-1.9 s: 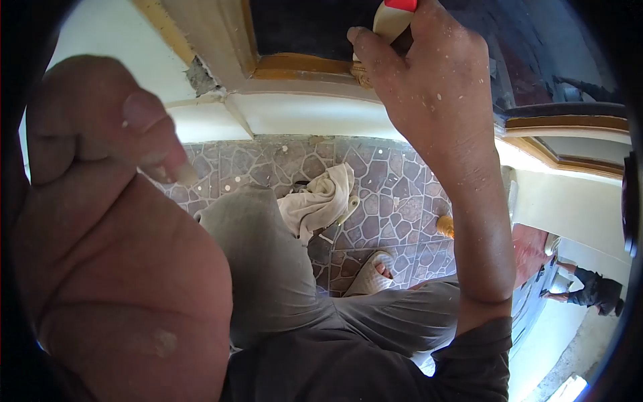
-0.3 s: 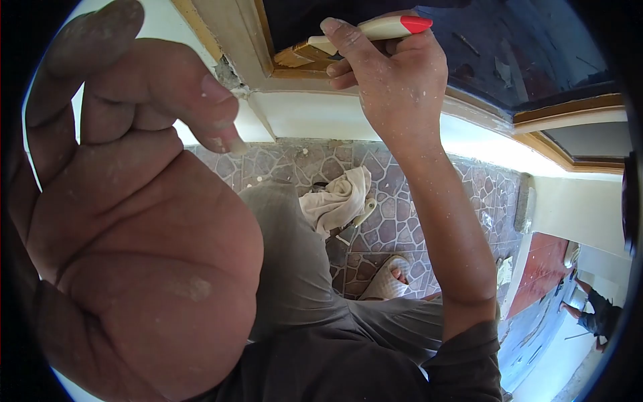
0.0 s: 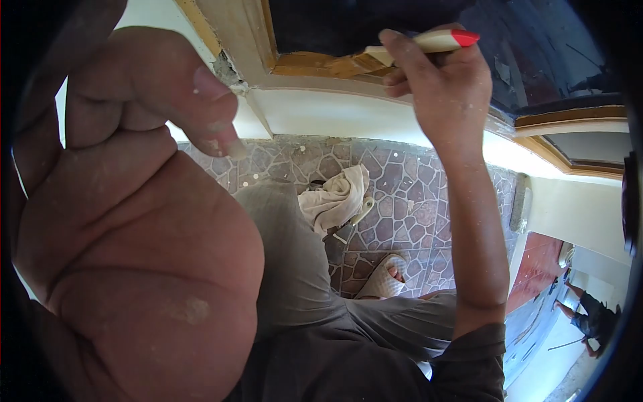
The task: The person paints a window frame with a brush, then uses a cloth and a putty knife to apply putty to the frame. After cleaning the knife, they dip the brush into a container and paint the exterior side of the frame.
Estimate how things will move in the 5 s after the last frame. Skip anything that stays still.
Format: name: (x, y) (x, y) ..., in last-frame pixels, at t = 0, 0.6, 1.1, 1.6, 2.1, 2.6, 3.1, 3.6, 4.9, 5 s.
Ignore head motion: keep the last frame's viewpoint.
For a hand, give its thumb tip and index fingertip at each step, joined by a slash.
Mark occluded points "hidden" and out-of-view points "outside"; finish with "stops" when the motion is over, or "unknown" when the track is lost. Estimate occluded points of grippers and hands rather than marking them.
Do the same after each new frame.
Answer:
paintbrush with red-tipped wooden handle: (394, 52) (542, 148) (491, 250) (478, 242) stops
off-white cloth rag: (336, 199) (336, 199) (336, 199) (336, 199) (336, 199) (328, 218) (347, 220) (360, 219) (342, 233) (350, 235)
putty knife with cream handle: (356, 218) (356, 218) (356, 218) (356, 218) (356, 218) (359, 223) (437, 215) (409, 204) (416, 217) (416, 215)
right hand: (387, 35)/(400, 42) (550, 143)/(549, 142) (491, 263)/(489, 260) (472, 254)/(470, 252) (427, 257)/(421, 254) (368, 236)/(362, 229) (431, 221)/(431, 219) (395, 218)/(396, 202) (417, 219)/(416, 218) (417, 220)/(415, 217)

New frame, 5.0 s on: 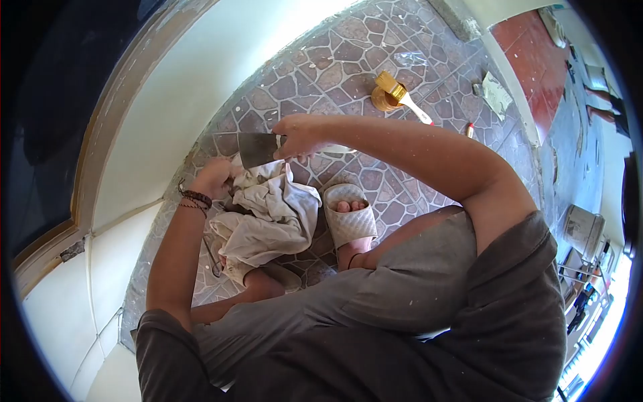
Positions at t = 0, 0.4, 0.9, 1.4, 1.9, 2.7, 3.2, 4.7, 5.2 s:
off-white cloth rag: (268, 211) (259, 212) (240, 212) (212, 234) (197, 249) (117, 274) (91, 236) (71, 242) (67, 237)
putty knife with cream handle: (283, 148) (269, 157) (258, 150) (243, 174) (229, 210) (142, 251) (138, 268) (115, 280) (112, 270)
left hand: (241, 173)/(237, 173) (226, 162)/(224, 149) (200, 176)/(198, 148) (180, 193)/(184, 169) (156, 205)/(160, 195) (86, 276)/(96, 247) (85, 247)/(92, 236) (73, 248)/(80, 238) (72, 237)/(84, 233)
right hand: (272, 159)/(283, 151) (264, 172)/(271, 159) (262, 160)/(255, 150) (228, 191)/(239, 187) (184, 216)/(231, 214) (98, 254)/(109, 213) (96, 233)/(107, 223) (71, 226)/(86, 227) (66, 227)/(81, 222)

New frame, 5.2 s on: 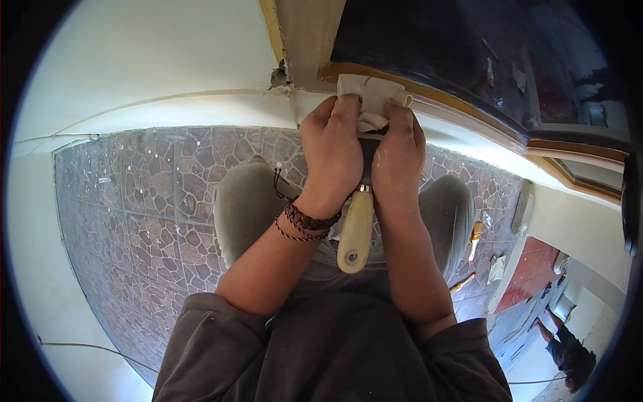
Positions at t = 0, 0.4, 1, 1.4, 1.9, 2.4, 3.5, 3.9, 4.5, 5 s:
off-white cloth rag: (372, 98) (369, 93) (369, 88) (371, 88) (368, 86) (370, 85) (364, 84) (367, 85) (391, 91) (388, 89)
putty knife with cream handle: (364, 191) (361, 180) (360, 172) (362, 171) (362, 170) (365, 168) (357, 164) (360, 164) (390, 168) (389, 167)
left hand: (350, 94)/(362, 116) (341, 94)/(350, 109) (344, 86)/(352, 102) (346, 86)/(353, 95) (345, 82)/(352, 99) (345, 79)/(356, 93) (338, 79)/(349, 94) (341, 79)/(353, 94) (370, 85)/(380, 98) (368, 86)/(381, 92)
right hand: (400, 106)/(378, 111) (399, 98)/(376, 110) (400, 95)/(380, 110) (395, 97)/(386, 104) (397, 95)/(380, 107) (391, 104)/(388, 94) (382, 103)/(378, 95) (386, 105)/(382, 99) (411, 112)/(406, 94) (410, 109)/(404, 96)

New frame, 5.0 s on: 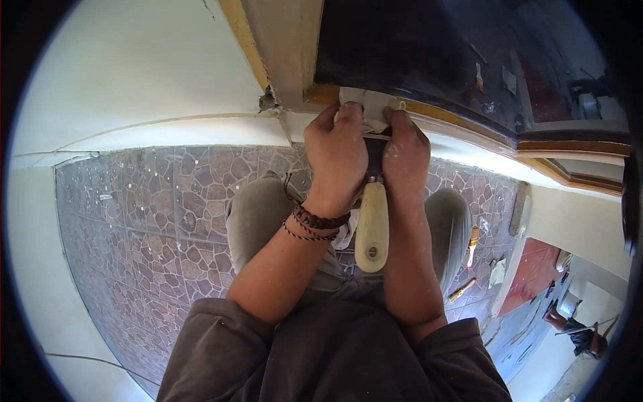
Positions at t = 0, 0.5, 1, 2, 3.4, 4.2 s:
off-white cloth rag: (371, 107) (352, 104) (355, 111) (376, 110) (467, 154) (463, 135)
putty knife with cream handle: (375, 182) (349, 180) (352, 191) (374, 183) (463, 222) (463, 193)
left hand: (351, 105)/(364, 110) (328, 101)/(342, 109) (331, 107)/(344, 116) (353, 105)/(366, 116) (458, 151)/(461, 161) (455, 131)/(463, 137)
right hand: (393, 124)/(387, 112) (372, 124)/(365, 105) (378, 123)/(369, 127) (397, 121)/(390, 120) (479, 170)/(477, 155) (478, 149)/(473, 134)

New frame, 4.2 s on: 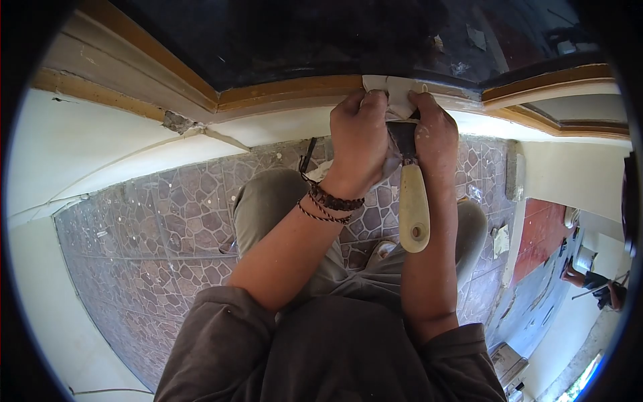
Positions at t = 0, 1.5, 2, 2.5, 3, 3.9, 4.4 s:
off-white cloth rag: (395, 96) (350, 91) (328, 90) (288, 93) (279, 93) (406, 188) (379, 178)
putty knife with cream handle: (410, 165) (360, 157) (331, 157) (276, 161) (262, 159) (416, 257) (432, 229)
left hand: (379, 95)/(394, 100) (310, 90)/(331, 89) (276, 93)/(298, 89) (224, 104)/(243, 96) (216, 104)/(236, 98) (415, 199)/(418, 179) (447, 174)/(441, 175)
right hand: (421, 109)/(411, 94) (364, 99)/(355, 89) (334, 98)/(325, 88) (279, 103)/(275, 92) (266, 108)/(255, 94) (431, 195)/(418, 194) (436, 242)/(429, 240)

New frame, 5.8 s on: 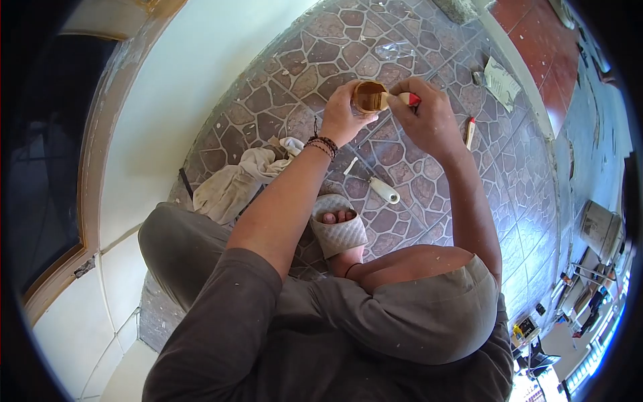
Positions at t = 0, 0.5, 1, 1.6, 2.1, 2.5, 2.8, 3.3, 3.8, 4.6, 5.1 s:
paintbrush with red-tipped wooden handle: (389, 99) (377, 95) (375, 96) (374, 104) (424, 103) (354, 36) (93, 76) (45, 221) (52, 212) (57, 192) (56, 204)
small cup of ochre paint: (368, 98) (367, 99) (365, 100) (360, 95) (360, 103) (354, 113) stops
left hand: (375, 115)/(362, 84) (374, 117)/(363, 83) (371, 119)/(362, 87) (367, 115)/(356, 84) (371, 122)/(355, 90) (328, 130)/(314, 107) (216, 220)/(209, 218) (65, 263)/(54, 248) (58, 258)/(45, 244) (55, 248)/(39, 234) (56, 249)/(39, 234)
right hand: (396, 99)/(400, 92) (389, 97)/(387, 89) (390, 104)/(385, 92) (387, 108)/(388, 95) (453, 112)/(438, 104) (431, 50)/(401, 32) (105, 34)/(115, 15) (45, 223)/(40, 203) (47, 207)/(44, 197) (53, 183)/(51, 175) (55, 196)/(51, 190)

